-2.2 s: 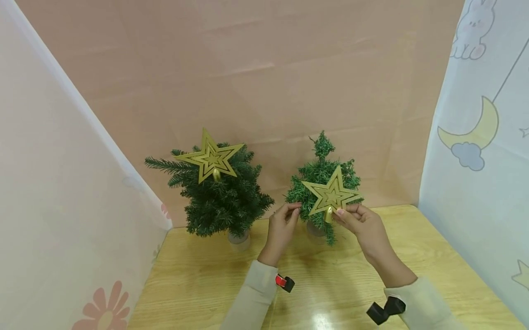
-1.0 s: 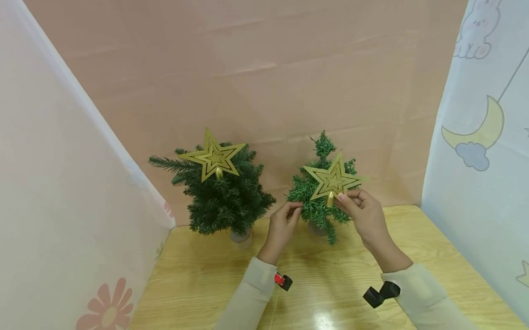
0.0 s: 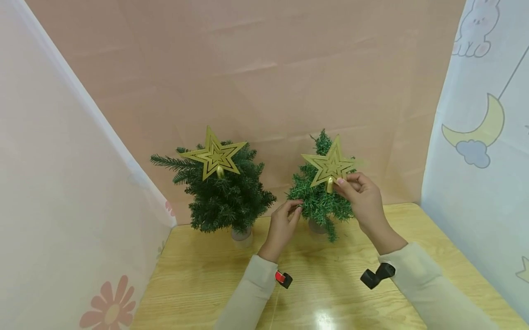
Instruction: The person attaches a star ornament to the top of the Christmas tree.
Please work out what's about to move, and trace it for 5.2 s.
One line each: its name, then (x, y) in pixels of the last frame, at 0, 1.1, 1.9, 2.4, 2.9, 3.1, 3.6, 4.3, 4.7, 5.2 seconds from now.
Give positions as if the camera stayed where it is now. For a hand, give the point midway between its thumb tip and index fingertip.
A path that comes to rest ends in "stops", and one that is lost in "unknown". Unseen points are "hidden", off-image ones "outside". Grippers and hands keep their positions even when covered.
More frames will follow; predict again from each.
gold star tree topper: (332, 166) (332, 149) (331, 138) (333, 120) (336, 115) (336, 115) (332, 111) (330, 106) (330, 98) (330, 96)
right hand: (346, 182) (345, 161) (343, 151) (342, 135) (345, 127) (347, 126) (346, 122) (345, 116) (343, 110) (343, 107)

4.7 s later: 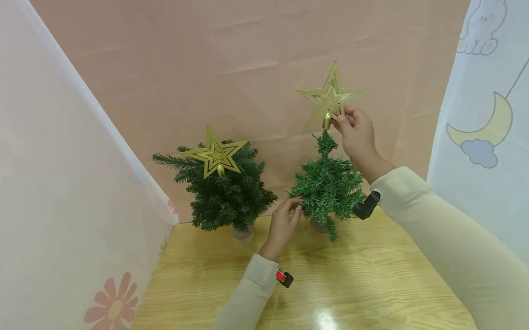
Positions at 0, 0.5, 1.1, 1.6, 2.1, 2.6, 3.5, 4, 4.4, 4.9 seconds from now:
gold star tree topper: (331, 97) (331, 95) (329, 98) (324, 104) (323, 109) (324, 112) (322, 112) (321, 112) (323, 112) (326, 111)
right hand: (344, 110) (343, 107) (344, 108) (341, 112) (340, 117) (344, 119) (334, 121) stops

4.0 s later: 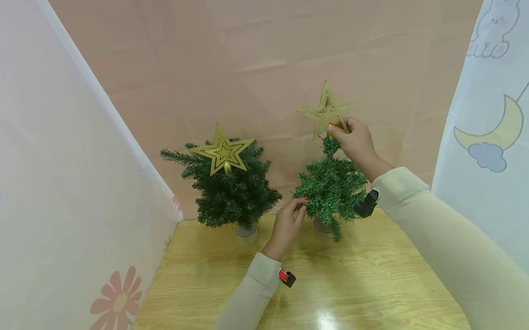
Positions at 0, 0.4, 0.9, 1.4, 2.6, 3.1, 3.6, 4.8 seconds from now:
right hand: (336, 126) (337, 126) (338, 124) (337, 125) (343, 129) (341, 129) (341, 127) (369, 127)

